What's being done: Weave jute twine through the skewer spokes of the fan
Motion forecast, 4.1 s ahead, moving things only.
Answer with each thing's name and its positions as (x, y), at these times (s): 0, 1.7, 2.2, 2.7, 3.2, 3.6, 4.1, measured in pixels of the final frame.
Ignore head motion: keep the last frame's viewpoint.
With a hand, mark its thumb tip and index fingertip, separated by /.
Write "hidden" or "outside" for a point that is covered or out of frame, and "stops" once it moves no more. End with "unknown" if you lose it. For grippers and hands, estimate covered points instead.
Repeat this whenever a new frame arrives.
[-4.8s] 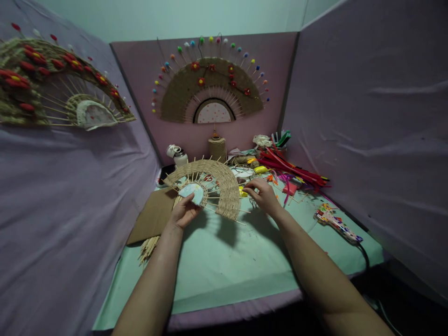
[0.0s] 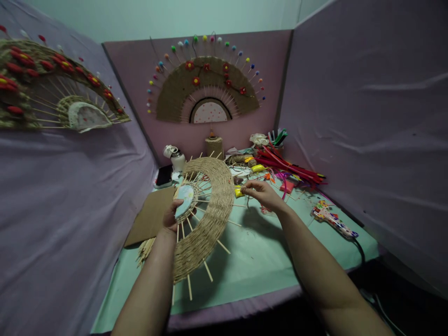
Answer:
half-woven jute fan with skewer spokes: (202, 213) (200, 213) (190, 214) (222, 240) stops
strand of jute twine: (239, 190) (243, 188) (243, 189) (253, 179) (261, 174) (260, 174) (256, 177)
left hand: (184, 202)/(190, 197) (187, 203)/(194, 199) (183, 198)/(190, 202) (199, 220)/(208, 214) (201, 219)/(208, 215) (200, 217)/(205, 217) (203, 219)/(207, 217)
right hand: (243, 191)/(243, 194) (245, 185)/(243, 188) (246, 185)/(247, 188) (252, 177)/(253, 181) (262, 172)/(264, 174) (268, 168)/(270, 171) (260, 174)/(260, 176)

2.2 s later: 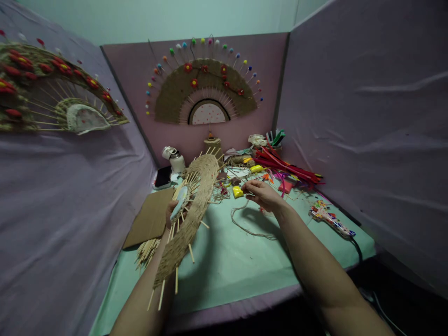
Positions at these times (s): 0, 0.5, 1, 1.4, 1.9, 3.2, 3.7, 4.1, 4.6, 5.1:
half-woven jute fan with skewer spokes: (189, 215) (221, 241) (221, 239) (219, 238) (221, 239) (226, 244) (229, 246) (233, 248) (231, 255) (231, 257)
strand of jute twine: (242, 189) (252, 180) (260, 175) (259, 174) (255, 177) (258, 175) (253, 182) (250, 185) (238, 188) (235, 189)
left hand: (182, 199)/(189, 203) (198, 221)/(207, 215) (200, 220)/(207, 216) (199, 218)/(204, 218) (202, 220)/(206, 218) (204, 226)/(213, 220) (207, 229)/(211, 225) (213, 217)/(217, 212) (225, 185)/(226, 184) (230, 188)/(231, 190)
right hand: (245, 185)/(246, 188) (250, 178)/(252, 182) (260, 173)/(263, 175) (267, 169)/(268, 171) (259, 174)/(259, 177) (257, 175)/(257, 178) (250, 182)/(250, 184) (247, 184)/(247, 186) (239, 189)/(240, 193) (236, 190)/(238, 191)

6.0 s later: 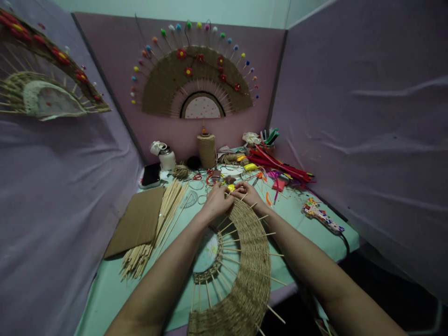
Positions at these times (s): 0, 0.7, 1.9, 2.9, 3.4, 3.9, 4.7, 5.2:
half-woven jute fan with skewer spokes: (231, 263) (230, 265) (219, 259) (221, 266) (227, 247) stops
strand of jute twine: (232, 191) (232, 191) (236, 201) (266, 153) (236, 132) (224, 160) (218, 184) hidden
left hand: (232, 195)/(231, 194) (233, 193)/(231, 189) (211, 190)/(209, 191) (218, 203)/(218, 204) (216, 205)/(217, 205) stops
right hand: (231, 193)/(236, 188) (232, 193)/(234, 188) (248, 200)/(246, 195) (277, 143)/(281, 144) (240, 121)/(243, 122) (232, 152)/(230, 153) (220, 177)/(217, 170) (238, 156)/(238, 155)

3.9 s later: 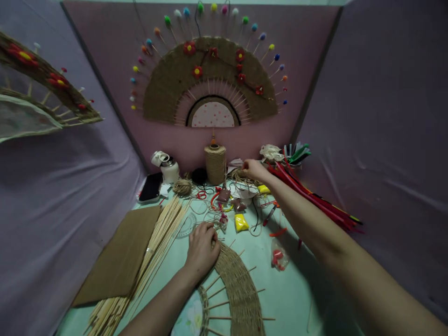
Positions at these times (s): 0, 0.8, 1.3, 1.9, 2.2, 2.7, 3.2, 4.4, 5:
strand of jute twine: (234, 179) (225, 208) hidden hidden hidden hidden hidden hidden hidden
scissors with red and yellow handles: (218, 199) (218, 199) (218, 199) (216, 202) (221, 197) (219, 205) (222, 214) (314, 154) (295, 152)
right hand: (245, 170)/(243, 171) (228, 200)/(226, 189) (253, 179)/(253, 176) (217, 212)/(218, 209) (224, 179)/(226, 182) (222, 233)/(228, 233) (236, 203)/(239, 207) (308, 142)/(311, 141) (293, 145)/(294, 146)

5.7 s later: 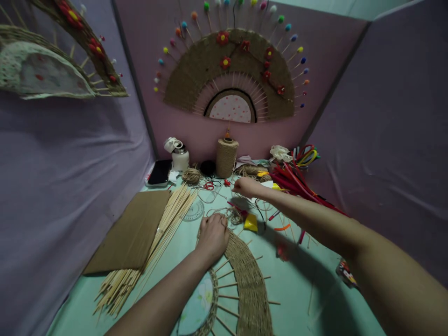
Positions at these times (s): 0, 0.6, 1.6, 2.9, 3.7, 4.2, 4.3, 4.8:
strand of jute twine: hidden hidden hidden (232, 199) (254, 209) (251, 212) (251, 212) (239, 209)
small ball of jute twine: hidden hidden hidden (249, 189) (302, 192) (277, 210) (273, 213) hidden
right hand: (233, 190)/(238, 193) (234, 137)/(234, 139) (202, 157)/(201, 158) (252, 189)/(252, 187) (300, 193)/(295, 192) unknown

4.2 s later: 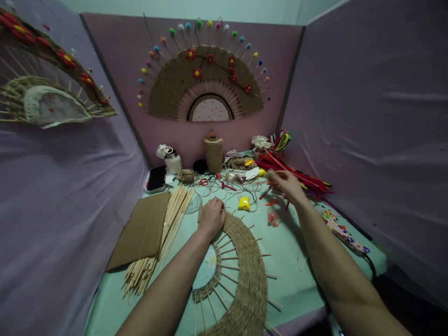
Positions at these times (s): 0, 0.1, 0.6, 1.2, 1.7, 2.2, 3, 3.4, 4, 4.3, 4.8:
strand of jute twine: (242, 194) (242, 195) (231, 193) (230, 196) (231, 202) (224, 207) (223, 201) (225, 198) (223, 197) (222, 195) (224, 193)
left hand: (223, 208)/(225, 210) (224, 208)/(225, 210) (225, 208)/(227, 209) (222, 206)/(223, 207) (222, 206)/(223, 206) (218, 204)/(216, 202) (215, 201)/(219, 196) (218, 202)/(224, 198) (220, 201)/(223, 196) (222, 200)/(221, 196) (222, 199)/(228, 194)

